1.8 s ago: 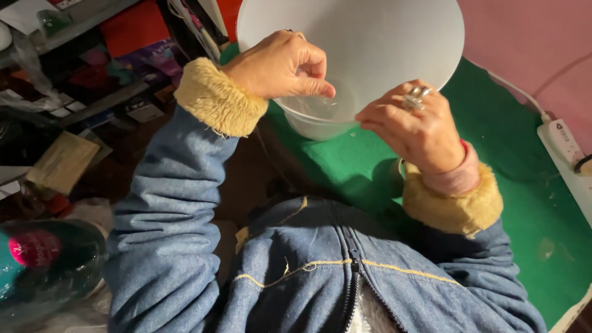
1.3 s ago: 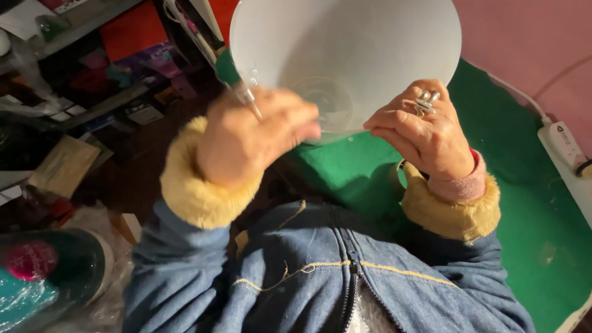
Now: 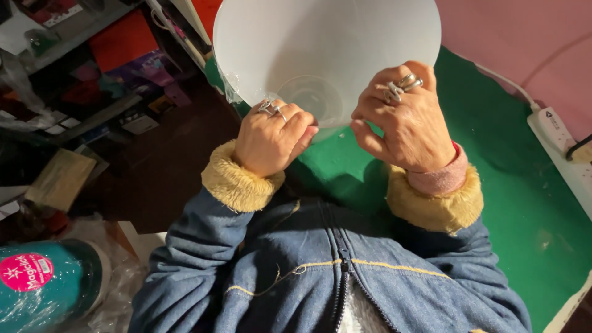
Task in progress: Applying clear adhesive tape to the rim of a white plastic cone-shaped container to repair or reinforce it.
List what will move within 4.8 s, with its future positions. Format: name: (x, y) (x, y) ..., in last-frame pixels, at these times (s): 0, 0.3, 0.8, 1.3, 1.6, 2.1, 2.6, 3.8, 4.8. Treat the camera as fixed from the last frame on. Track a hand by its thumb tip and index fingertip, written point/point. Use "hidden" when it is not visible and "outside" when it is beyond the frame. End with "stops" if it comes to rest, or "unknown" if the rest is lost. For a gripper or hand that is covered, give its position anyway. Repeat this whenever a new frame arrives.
left hand: (314, 128)/(307, 124) (316, 127)/(307, 122) (320, 132)/(314, 118) (267, 133)/(243, 67) (285, 109)/(278, 75) (294, 113)/(296, 93) (292, 108)/(315, 88) (296, 131)/(292, 118) (303, 93)/(304, 90)
right hand: (356, 125)/(361, 119) (351, 132)/(339, 104) (322, 134)/(344, 127) (367, 100)/(381, 101) (372, 96)/(382, 96) (371, 102)/(382, 100) (371, 101)/(383, 101) (354, 138)/(373, 104) (326, 134)/(347, 130)

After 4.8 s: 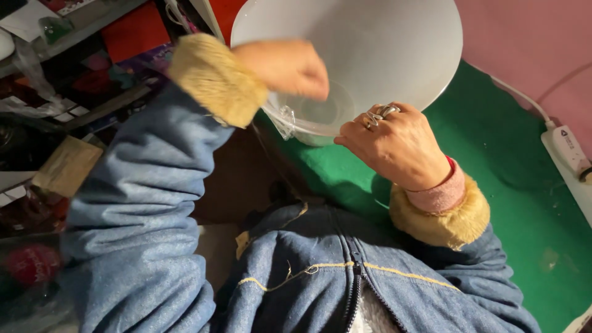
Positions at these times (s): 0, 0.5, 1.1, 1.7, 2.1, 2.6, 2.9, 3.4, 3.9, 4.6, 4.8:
left hand: (319, 97)/(319, 94) (287, 127)/(287, 111) (303, 102)/(296, 97) (302, 124)/(299, 108) (315, 77)/(299, 67) (303, 144)/(296, 136) (308, 144)/(292, 138) (325, 136)/(296, 125) (347, 126)/(317, 122) (334, 160)/(315, 127) (337, 141)/(317, 127)
right hand: (341, 139)/(362, 137) (340, 133)/(359, 133) (340, 135)/(363, 133) (340, 140)/(363, 135) (340, 141)/(361, 137) (343, 146)/(365, 143) (345, 149)/(368, 147) (339, 141)/(348, 117) (329, 136)/(335, 142) (337, 127)/(362, 86) (350, 116)/(370, 105)

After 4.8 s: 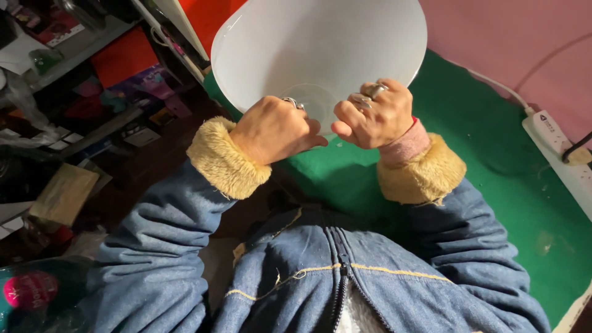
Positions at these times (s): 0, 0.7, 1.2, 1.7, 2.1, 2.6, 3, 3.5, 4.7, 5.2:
white plastic cone-shaped container: (319, 56) (319, 54) (314, 56) (307, 47) (300, 39) (291, 48) (293, 48) (299, 51) (303, 54) (304, 52)
left hand: (319, 146)/(298, 134) (307, 146)/(284, 138) (291, 146)/(272, 135) (264, 126)/(264, 97) (303, 120)/(289, 112) (264, 129)/(261, 116) (265, 132)/(257, 120) (284, 134)/(270, 108) (295, 112)/(291, 111) (315, 136)/(315, 115)
right hand: (327, 121)/(347, 109) (307, 142)/(334, 130) (357, 131)/(362, 115) (329, 121)/(336, 107) (307, 120)/(313, 100) (343, 118)/(338, 83) (340, 112)/(347, 100) (331, 118)/(339, 108) (340, 104)/(341, 101) (334, 107)/(334, 104)

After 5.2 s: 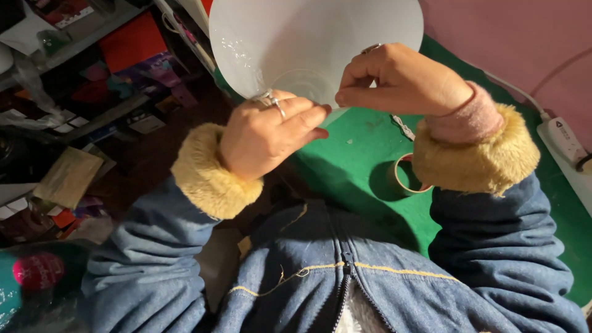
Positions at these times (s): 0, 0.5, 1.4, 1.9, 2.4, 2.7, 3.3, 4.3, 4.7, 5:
left hand: (324, 130)/(324, 108) (321, 118)/(316, 101) (277, 117)/(274, 108) (312, 142)/(308, 89) (303, 116)/(292, 108) (279, 106)/(270, 105) (286, 117)/(269, 106) (312, 103)/(298, 101) (312, 100)/(300, 100) (315, 99)/(306, 99)
right hand: (343, 102)/(344, 98) (347, 95)/(344, 86) (337, 119)/(329, 112) (325, 116)/(327, 106) (369, 84)/(371, 79) (361, 116)/(370, 102) (330, 121)/(335, 107) (338, 116)/(336, 110) (332, 120)/(331, 103) (325, 118)/(323, 112)

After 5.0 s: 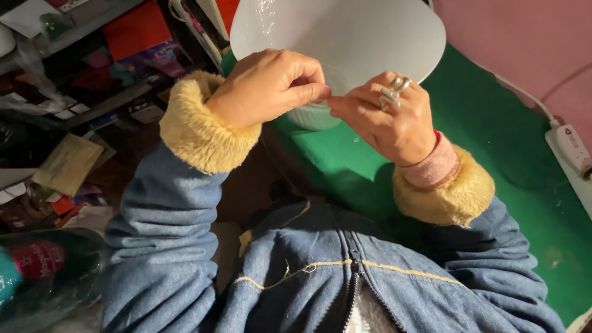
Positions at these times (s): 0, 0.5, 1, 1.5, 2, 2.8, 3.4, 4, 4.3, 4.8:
white plastic cone-shaped container: (337, 43) (336, 43) (327, 46) (319, 45) (321, 45) (322, 46) (321, 56) (318, 58) stops
left hand: (326, 90)/(317, 90) (300, 108)/(294, 89) (310, 109)/(292, 101) (281, 93)/(265, 92) (278, 95)/(262, 89) (295, 108)/(291, 106) (292, 112)/(283, 109) (291, 105)/(279, 105) (291, 106)/(281, 106) (295, 108)/(284, 105)
right hand: (336, 110)/(334, 104) (334, 114)/(333, 103) (374, 101)/(364, 76) (347, 111)/(355, 93) (350, 116)/(355, 100) (352, 120)/(359, 103) (347, 124)/(358, 112) (329, 127)/(339, 111) (323, 124)/(327, 114) (325, 120)/(327, 120)

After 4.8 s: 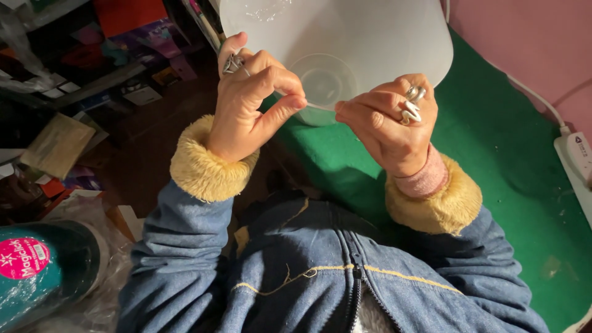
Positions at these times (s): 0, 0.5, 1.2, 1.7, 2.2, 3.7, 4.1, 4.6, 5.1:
left hand: (307, 97)/(296, 92) (307, 96)/(296, 93) (310, 98)/(301, 96) (330, 117)/(311, 96) (314, 114)/(319, 106) (313, 102)/(307, 103) (313, 103)/(301, 105) (312, 103)/(304, 105) (312, 102)/(306, 107)
right hand: (338, 111)/(342, 111) (328, 125)/(338, 96) (328, 113)/(331, 107) (335, 108)/(337, 102) (328, 104)/(327, 100) (360, 109)/(371, 96) (357, 116)/(373, 106) (356, 110)/(366, 107) (338, 117)/(351, 98)

